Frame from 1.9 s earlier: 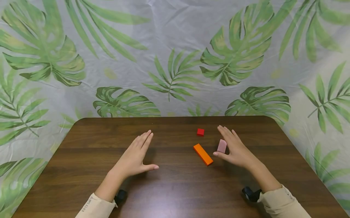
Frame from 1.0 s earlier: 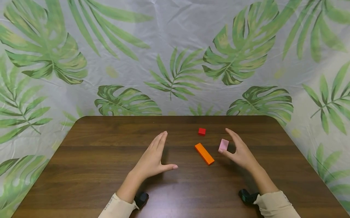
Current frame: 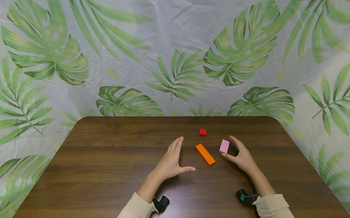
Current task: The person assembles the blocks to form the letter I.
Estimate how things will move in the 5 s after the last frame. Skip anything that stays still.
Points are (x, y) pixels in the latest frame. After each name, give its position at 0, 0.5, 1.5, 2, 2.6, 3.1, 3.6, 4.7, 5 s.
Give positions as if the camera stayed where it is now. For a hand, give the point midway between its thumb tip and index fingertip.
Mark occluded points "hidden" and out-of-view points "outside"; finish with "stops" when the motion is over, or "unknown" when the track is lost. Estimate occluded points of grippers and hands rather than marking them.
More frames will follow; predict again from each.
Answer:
long orange block: (206, 154) (206, 154) (206, 154) (206, 154) (206, 154) (206, 155) (204, 154) (192, 153) (188, 153)
left hand: (191, 151) (199, 154) (205, 155) (205, 154) (206, 153) (206, 154) (205, 153) (193, 152) (189, 152)

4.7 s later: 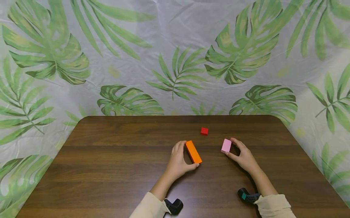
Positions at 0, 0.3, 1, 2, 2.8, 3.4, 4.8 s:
long orange block: (194, 153) (190, 152) (186, 155) stops
pink block: (226, 146) (226, 146) (226, 146) (226, 146) (226, 146) (228, 146) (217, 148)
left hand: (194, 151) (191, 151) (187, 153) stops
right hand: (230, 145) (229, 145) (230, 145) (229, 145) (230, 145) (230, 145) (220, 148)

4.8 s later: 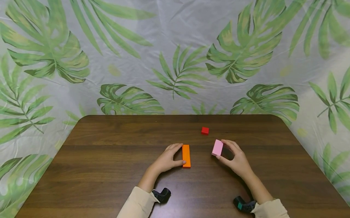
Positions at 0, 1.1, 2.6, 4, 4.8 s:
pink block: (218, 148) (203, 160) (190, 176) stops
right hand: (221, 148) (206, 160) (193, 176) (191, 180) (190, 178)

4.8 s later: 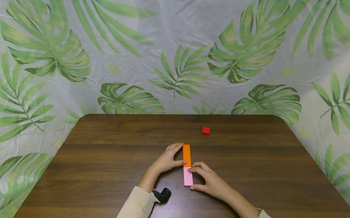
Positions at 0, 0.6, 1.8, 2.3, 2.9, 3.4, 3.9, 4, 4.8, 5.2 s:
right hand: (191, 178) (191, 178) (193, 171) (195, 167) (197, 154) (201, 140) (206, 132) (207, 130) stops

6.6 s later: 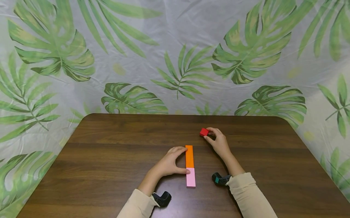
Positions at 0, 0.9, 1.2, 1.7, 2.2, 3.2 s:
small red cube: (204, 132) (199, 134) (196, 134) (192, 135) (190, 137) (188, 138)
right hand: (207, 132) (202, 133) (199, 134) (195, 135) (193, 136) (192, 137)

